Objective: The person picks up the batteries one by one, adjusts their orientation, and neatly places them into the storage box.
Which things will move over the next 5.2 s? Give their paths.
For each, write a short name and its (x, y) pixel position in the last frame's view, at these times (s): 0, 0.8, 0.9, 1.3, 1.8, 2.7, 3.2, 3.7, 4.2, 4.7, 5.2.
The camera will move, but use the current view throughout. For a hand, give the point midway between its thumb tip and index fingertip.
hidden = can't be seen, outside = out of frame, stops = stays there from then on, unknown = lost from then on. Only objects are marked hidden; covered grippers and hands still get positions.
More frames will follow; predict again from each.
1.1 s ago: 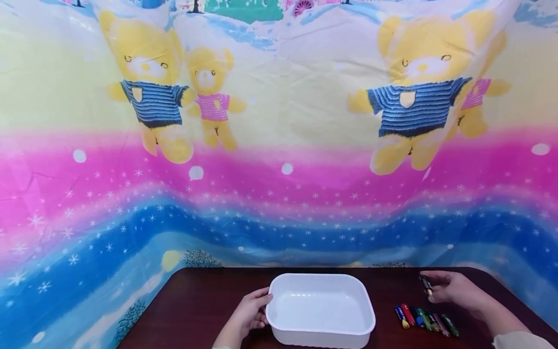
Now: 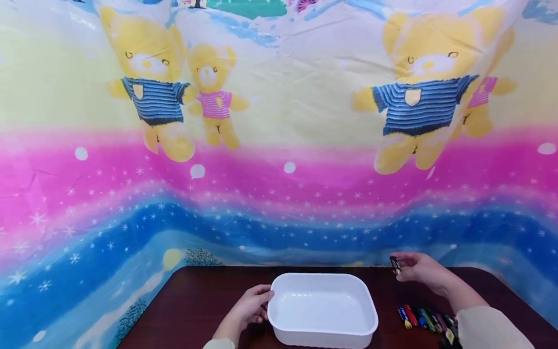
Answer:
black and gold battery: (396, 266) (361, 260) (358, 262) (346, 265) (333, 266) (324, 275) (306, 280) (298, 295) (287, 304) stops
right hand: (396, 266) (363, 262) (360, 264) (349, 268) (334, 267) (326, 277) (309, 283) (302, 297) (290, 305) (288, 310) (288, 309)

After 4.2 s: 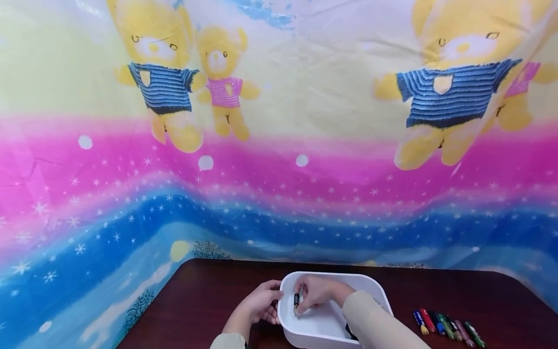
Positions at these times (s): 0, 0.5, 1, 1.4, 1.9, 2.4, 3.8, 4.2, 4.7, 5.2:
right hand: (300, 305) (297, 309) (297, 309) (301, 306) (309, 288) (337, 280) (388, 283) (407, 290) (451, 309) (476, 332)

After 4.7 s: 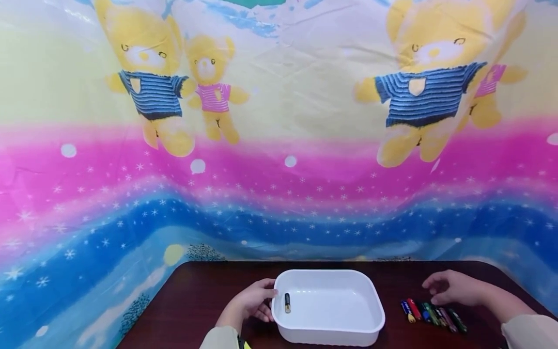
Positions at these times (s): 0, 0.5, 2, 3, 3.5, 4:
green and gray battery: (457, 320) (457, 320) (456, 319) (458, 314) (447, 303) (433, 289)
right hand: (434, 296) (459, 318) (459, 321) (461, 317) unknown

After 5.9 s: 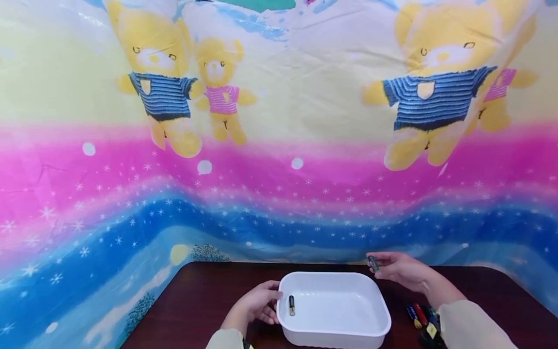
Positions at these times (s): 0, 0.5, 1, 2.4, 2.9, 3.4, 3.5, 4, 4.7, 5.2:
green and gray battery: (373, 264) (358, 259) (345, 257) (323, 282) (311, 290) (303, 297) (302, 298) (298, 302) stops
right hand: (374, 265) (359, 260) (347, 259) (325, 285) (314, 294) (305, 301) (304, 302) (299, 305) (300, 304) (304, 301)

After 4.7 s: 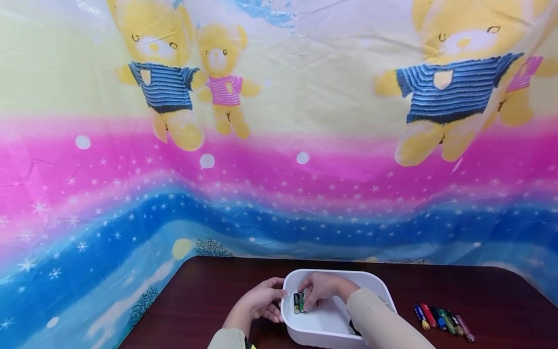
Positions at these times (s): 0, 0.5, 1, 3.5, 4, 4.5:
pink battery: (466, 328) (466, 328) hidden (464, 327) (456, 310) (445, 291)
right hand: (303, 303) (308, 300) (334, 275) (472, 329) unknown

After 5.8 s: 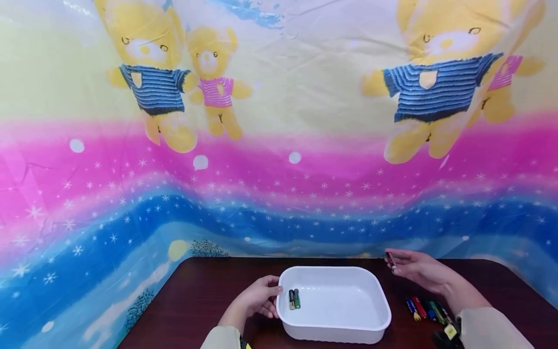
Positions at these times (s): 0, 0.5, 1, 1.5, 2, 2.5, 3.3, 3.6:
pink battery: (391, 260) (368, 250) (355, 251) (339, 256) (332, 264) (327, 268) (307, 290) (307, 294)
right hand: (394, 260) (373, 250) (357, 251) (339, 255) (334, 265) (328, 268) (311, 292) (310, 296)

